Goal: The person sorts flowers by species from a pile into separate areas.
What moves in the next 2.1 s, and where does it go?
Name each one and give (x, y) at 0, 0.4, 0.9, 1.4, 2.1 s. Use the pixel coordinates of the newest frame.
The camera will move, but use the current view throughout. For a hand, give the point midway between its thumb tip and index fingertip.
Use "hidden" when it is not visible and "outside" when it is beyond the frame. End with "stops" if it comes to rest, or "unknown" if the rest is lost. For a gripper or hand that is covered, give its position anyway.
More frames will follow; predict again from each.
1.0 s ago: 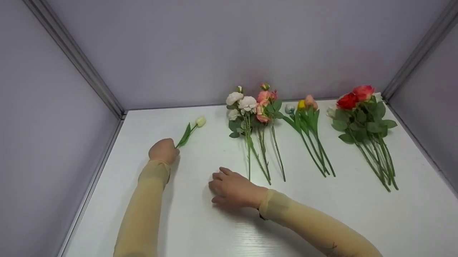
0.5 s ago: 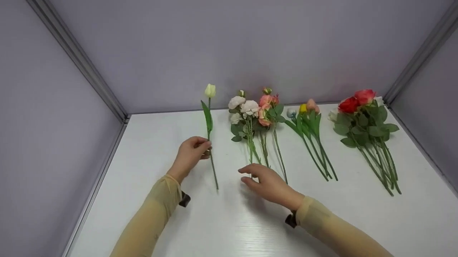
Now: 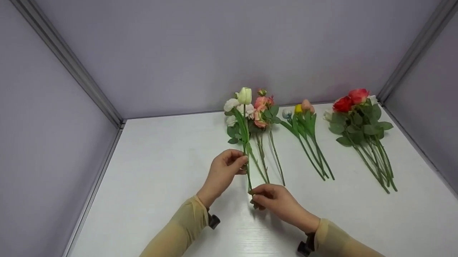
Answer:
cream-white tulip: (246, 138) (248, 140) (247, 143) (248, 146) (281, 132)
left hand: (247, 156) (251, 158) (254, 163) (255, 165) (271, 176)
right hand: (251, 194) (254, 196) (254, 198) (254, 194) (287, 170)

